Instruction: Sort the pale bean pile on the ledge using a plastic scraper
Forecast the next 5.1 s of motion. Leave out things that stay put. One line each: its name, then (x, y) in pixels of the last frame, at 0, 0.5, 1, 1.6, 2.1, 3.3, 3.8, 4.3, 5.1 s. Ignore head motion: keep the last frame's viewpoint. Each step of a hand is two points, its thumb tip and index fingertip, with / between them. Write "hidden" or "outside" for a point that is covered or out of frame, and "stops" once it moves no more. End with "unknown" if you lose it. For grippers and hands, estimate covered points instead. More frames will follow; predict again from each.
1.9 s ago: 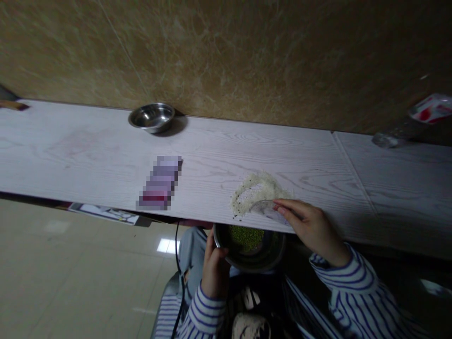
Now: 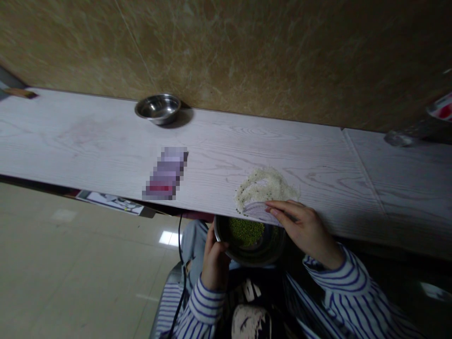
clear plastic semicircular scraper: (261, 211) (266, 206) (259, 210) (266, 198) (267, 200) (266, 210) (261, 207) (261, 208) (261, 212)
right hand: (273, 209)/(262, 205) (275, 203)/(265, 198) (270, 207)/(259, 203) (276, 196)/(266, 190) (277, 198)/(267, 191) (277, 207)/(267, 201) (271, 204)/(260, 199) (271, 205)/(261, 200) (272, 209)/(262, 204)

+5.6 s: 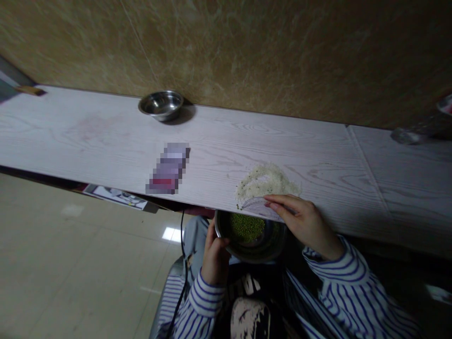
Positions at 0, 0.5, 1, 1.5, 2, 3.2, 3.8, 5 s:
clear plastic semicircular scraper: (260, 207) (263, 204) (261, 205) (263, 202) (254, 202) (255, 199) (267, 192) (290, 197)
steel bowl of green mung beans: (250, 234) (250, 234) (250, 233) (250, 234) (248, 233) (248, 233) (247, 234) (248, 243)
left hand: (226, 237)/(221, 213) (226, 238)/(222, 214) (226, 238)/(222, 214) (226, 237)/(221, 213) (226, 237)/(221, 214) (225, 236)/(221, 212) (223, 236)/(220, 213) (223, 247)/(222, 225)
right hand: (271, 203)/(261, 199) (274, 201)/(264, 195) (272, 202)/(262, 196) (274, 199)/(264, 192) (264, 199)/(254, 193) (265, 196)/(255, 190) (275, 190)/(267, 184) (297, 195)/(291, 186)

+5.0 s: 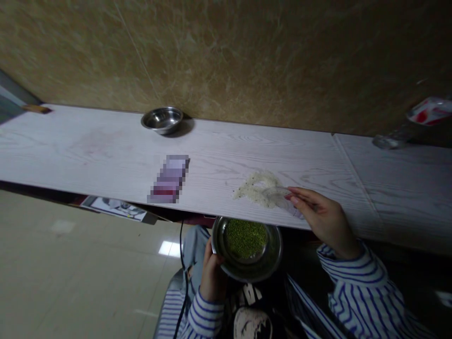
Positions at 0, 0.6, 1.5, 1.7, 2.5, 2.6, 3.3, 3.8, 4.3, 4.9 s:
clear plastic semicircular scraper: (283, 200) (303, 206) (290, 198) (283, 198) (284, 212) (280, 216) (294, 199) (284, 198) (280, 200) (291, 208)
steel bowl of green mung beans: (247, 247) (242, 249) (252, 245) (252, 244) (255, 246) (256, 245) (257, 242) stops
left hand: (223, 253)/(221, 231) (219, 254)/(217, 235) (228, 247)/(224, 226) (229, 245)/(225, 225) (231, 249)/(228, 228) (232, 248)/(229, 228) (234, 245)/(230, 225) stops
right hand: (289, 197)/(284, 190) (309, 203)/(304, 195) (294, 196)/(288, 189) (288, 198)/(283, 190) (293, 212)/(285, 204) (291, 216)/(281, 208) (302, 197)/(294, 190) (293, 195)/(285, 188) (289, 196)/(281, 190) (301, 206)/(292, 200)

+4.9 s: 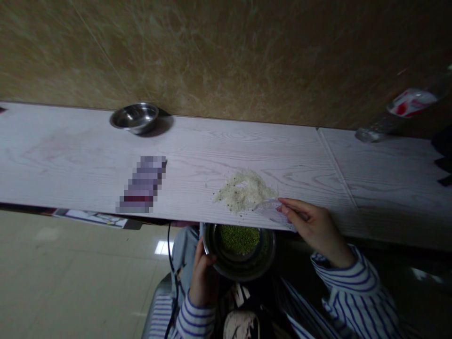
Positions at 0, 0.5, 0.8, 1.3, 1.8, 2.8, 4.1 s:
clear plastic semicircular scraper: (272, 210) (259, 218) (260, 211) (275, 202) (272, 208) (273, 211) (269, 217)
right hand: (282, 208)/(274, 201) (272, 216)/(261, 211) (269, 209)/(259, 203) (284, 200)/(275, 193) (282, 205)/(273, 199) (284, 208)/(275, 202) (279, 215)/(270, 208)

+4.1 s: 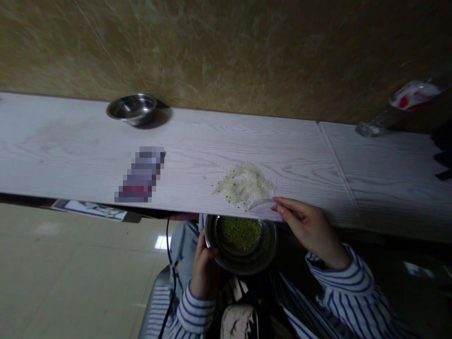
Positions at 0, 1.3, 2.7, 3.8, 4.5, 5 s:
clear plastic semicircular scraper: (267, 208) (262, 209) (259, 207) (258, 202) (255, 205) (262, 194)
right hand: (277, 206)/(269, 200) (275, 206)/(266, 199) (271, 205)/(263, 198) (269, 201)/(262, 193) (266, 202)/(257, 196) (271, 192)/(264, 185)

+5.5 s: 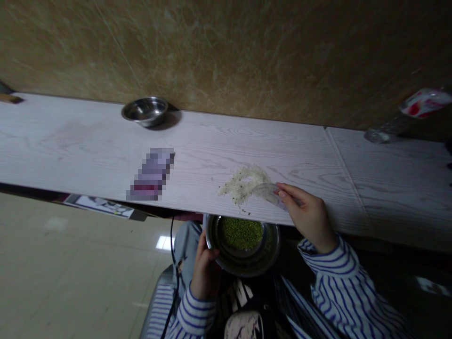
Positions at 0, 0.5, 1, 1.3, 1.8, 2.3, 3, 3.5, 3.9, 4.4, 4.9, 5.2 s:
clear plastic semicircular scraper: (270, 194) (268, 198) (266, 200) (261, 199) (266, 203) (265, 206) (262, 205) (263, 207) (264, 209) (263, 209) (261, 207) (260, 207)
right hand: (280, 193)/(273, 185) (275, 195)/(269, 188) (273, 195)/(267, 189) (268, 196)/(262, 189) (274, 200)/(267, 193) (274, 202)/(267, 195) (269, 200)/(263, 195) (270, 204)/(264, 198) (271, 204)/(266, 199) (270, 204)/(264, 199) (269, 203)/(263, 197) (268, 203)/(261, 197)

